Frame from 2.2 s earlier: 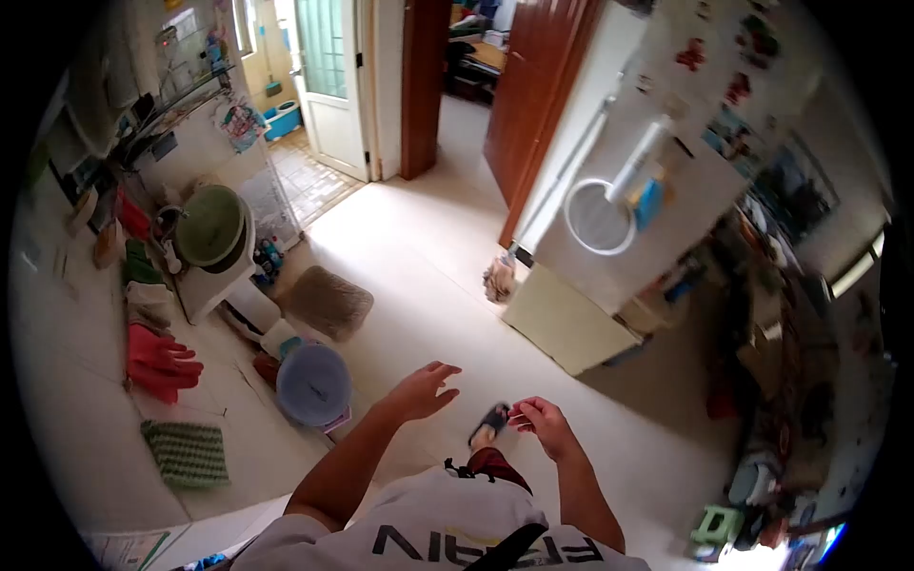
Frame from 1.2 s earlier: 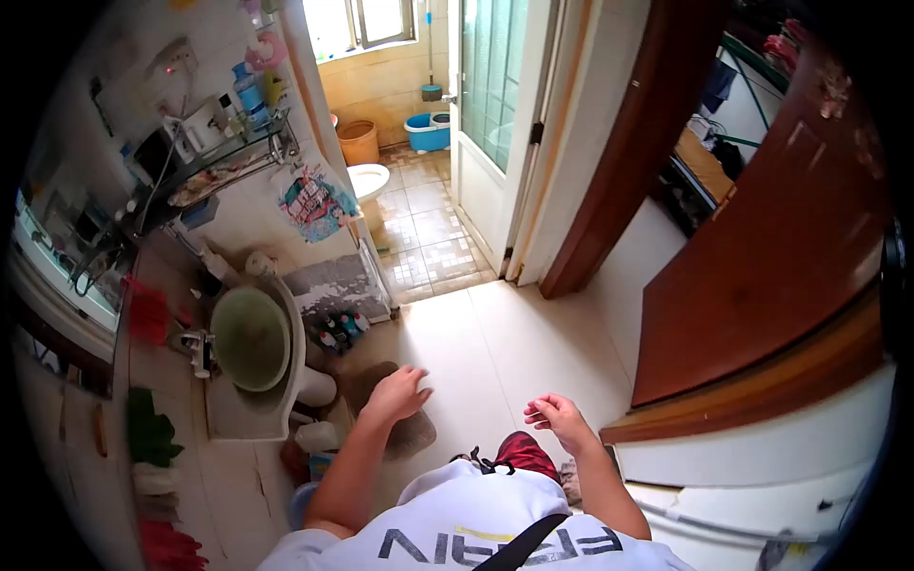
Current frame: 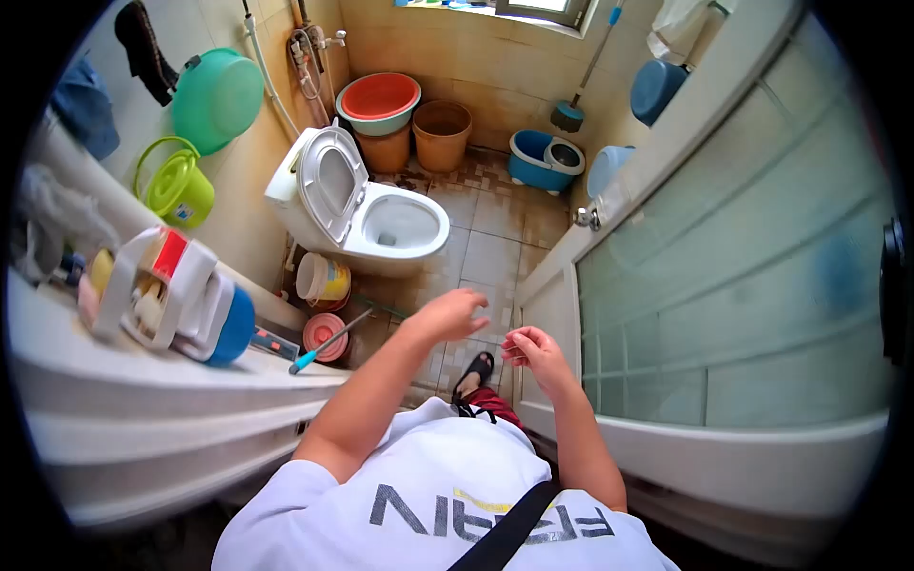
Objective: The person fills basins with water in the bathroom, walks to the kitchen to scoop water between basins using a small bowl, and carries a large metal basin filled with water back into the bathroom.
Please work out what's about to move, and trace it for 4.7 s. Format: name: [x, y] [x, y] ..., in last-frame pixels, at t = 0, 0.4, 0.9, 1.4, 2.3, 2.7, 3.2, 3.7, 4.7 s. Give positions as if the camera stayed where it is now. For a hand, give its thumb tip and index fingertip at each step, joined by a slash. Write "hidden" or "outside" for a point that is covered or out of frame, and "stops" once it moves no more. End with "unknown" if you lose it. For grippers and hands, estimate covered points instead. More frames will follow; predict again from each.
orange plastic basin: [378, 97] [378, 97] [378, 97] [378, 94] [388, 81] [396, 38] [393, 38] [394, 69] [393, 57]
left hand: [484, 321]/[481, 307] [384, 272]/[374, 272] [391, 133]/[386, 133] [420, 121]/[416, 126] [404, 111]/[400, 115] [401, 112]/[396, 117] [399, 117]/[394, 122] [398, 116]/[393, 121] [307, 131]/[298, 146]

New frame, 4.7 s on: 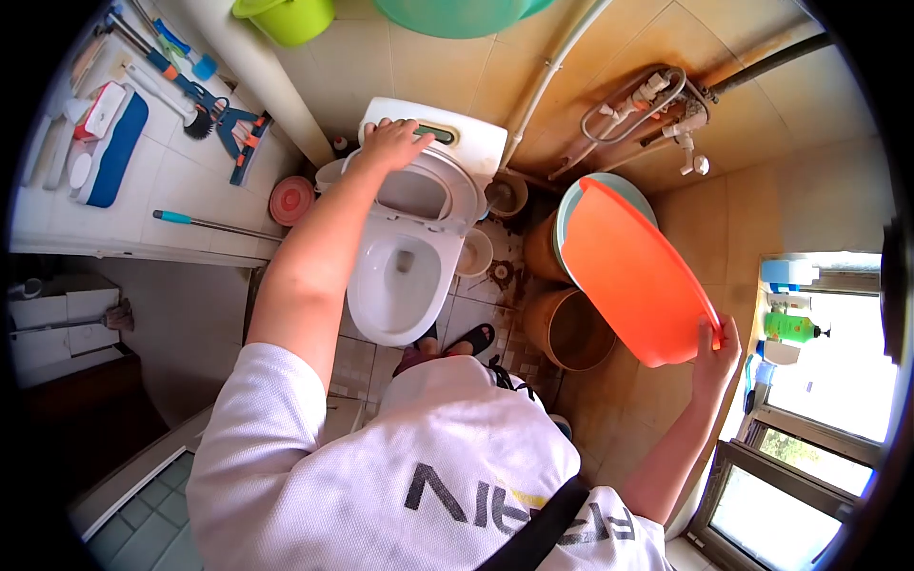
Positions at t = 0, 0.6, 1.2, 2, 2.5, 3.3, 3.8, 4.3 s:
orange plastic basin: [636, 274] [598, 226] [581, 214] [576, 298] [564, 283] [560, 293] [566, 283] [603, 286]
white toilet lid with seat: [417, 188] [397, 258] [399, 274] [399, 274] [399, 274] [401, 277] [395, 246] [415, 183]
left hand: [432, 138]/[413, 129] [383, 276]/[371, 246] [334, 345]/[341, 357] [328, 321]/[354, 324] [332, 323]/[353, 327] [332, 323]/[351, 327] [288, 280]/[331, 272] [314, 144]/[365, 143]
right hand: [705, 319]/[706, 324] [661, 276]/[669, 272] [640, 272]/[651, 268] [607, 321]/[622, 317] [600, 313]/[613, 308] [599, 331]/[611, 323] [604, 336]/[618, 327] [622, 348]/[637, 344]

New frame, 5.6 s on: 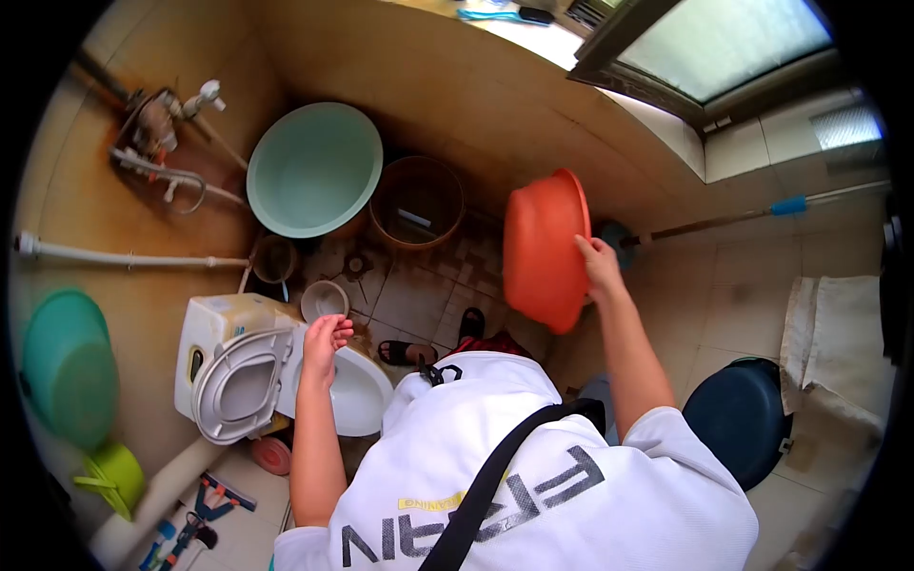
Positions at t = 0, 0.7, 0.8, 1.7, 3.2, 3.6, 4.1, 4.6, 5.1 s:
orange plastic basin: [547, 250] [543, 263] [550, 264] [577, 250] [561, 245] stops
pale green plastic basin: [314, 170] [314, 170] [314, 170] [314, 170] [314, 170] [314, 170] [320, 180] [320, 202] [345, 190]
left hand: [333, 316]/[341, 317] [426, 291]/[429, 295] [439, 286]/[440, 290] [460, 315]/[458, 320] [359, 350]/[360, 352] [333, 370]/[336, 372] [352, 349]/[353, 352] [354, 348]/[353, 351] [376, 348]/[374, 351]
right hand: [577, 235]/[576, 242] [569, 276]/[568, 275] [577, 281]/[575, 279] [595, 268]/[588, 263] [486, 256]/[488, 260] [383, 218]/[387, 221] [356, 194]/[358, 195] [375, 207]/[373, 208] [420, 184]/[414, 187]

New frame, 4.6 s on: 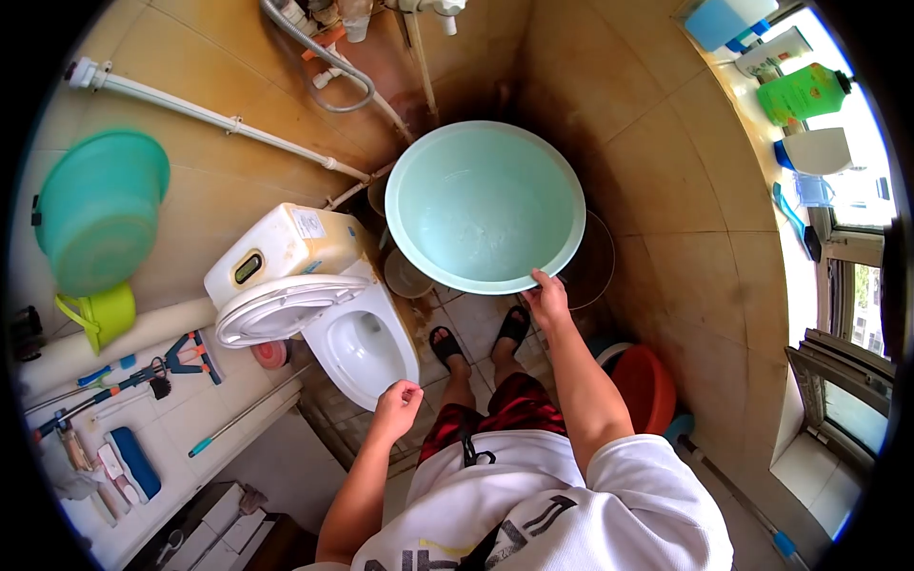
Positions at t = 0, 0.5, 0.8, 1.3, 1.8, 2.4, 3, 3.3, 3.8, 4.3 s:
pale green plastic basin: [486, 207] [523, 229] [497, 223] [539, 307] [581, 334] [578, 269] [585, 259] [567, 294] [569, 303] [497, 158]
left hand: [420, 392]/[416, 390] [440, 409]/[435, 407] [445, 423]/[439, 418] [421, 453]/[416, 448] [417, 459]/[413, 455] [428, 459]/[424, 456] [445, 461]/[439, 457] [436, 462]/[430, 458] [416, 447]/[413, 444] [448, 384]/[442, 382]
right hand: [537, 270]/[533, 266] [597, 298]/[588, 293] [579, 301]/[571, 294] [602, 371]/[595, 362] [627, 342]/[634, 336] [659, 238]/[648, 247] [670, 230]/[658, 237] [634, 302]/[622, 311] [581, 359]/[579, 359] [548, 217]/[544, 218]

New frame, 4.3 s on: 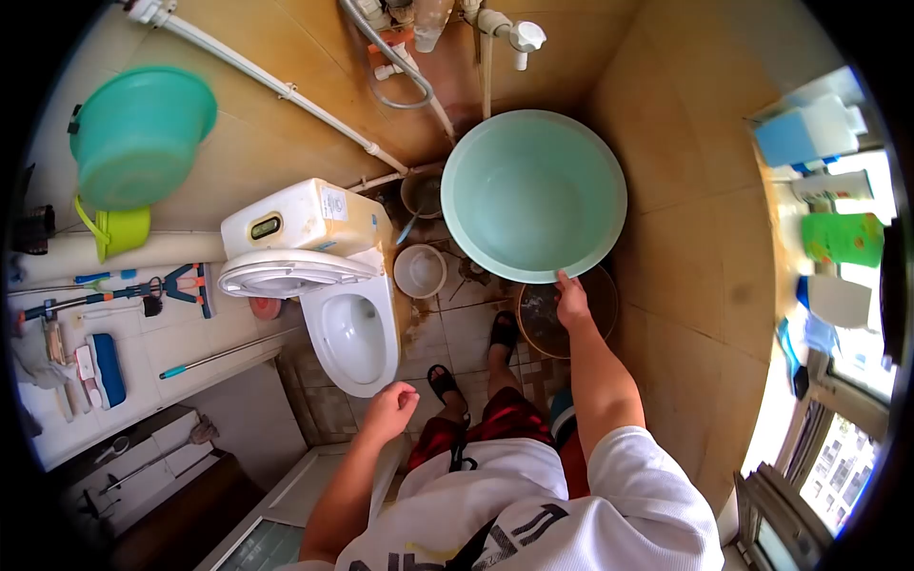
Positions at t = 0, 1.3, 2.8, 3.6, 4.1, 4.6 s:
white tap handle: [528, 37] [528, 35] [524, 30] [528, 40] [520, 33] [495, 49]
left hand: [416, 398]/[411, 394] [521, 47]/[501, 10] [553, 67]/[557, 71] [510, 85]/[511, 95] [439, 165]/[444, 172] [316, 332]/[308, 316]
right hand: [561, 270]/[558, 269] [559, 150]/[550, 157] [525, 16]/[537, 12] [576, 60]/[577, 84] [500, 33]/[542, 42] [415, 302]/[427, 275]

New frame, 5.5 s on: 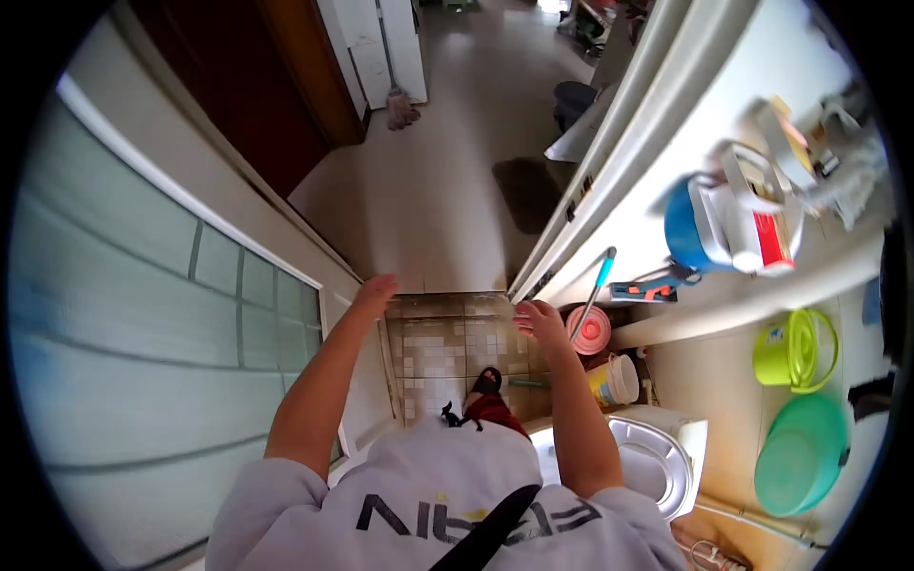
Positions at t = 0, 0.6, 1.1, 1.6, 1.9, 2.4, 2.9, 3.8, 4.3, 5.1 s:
left hand: [395, 282]/[396, 280] [361, 158]/[362, 167] [401, 60]/[402, 66] [417, 46]/[415, 53] [443, 25]/[443, 31] [461, 36]/[462, 42] [483, 35]/[482, 41] [446, 13]/[446, 15] [478, 4]/[473, 6] outside
right hand: [523, 304]/[519, 305] [483, 118]/[483, 126] [527, 60]/[524, 67] [558, 44]/[552, 48] [575, 56]/[563, 57] [552, 64]/[539, 64] [526, 79]/[515, 81] [553, 48]/[551, 50] [555, 14]/[557, 16] outside/[583, 3]

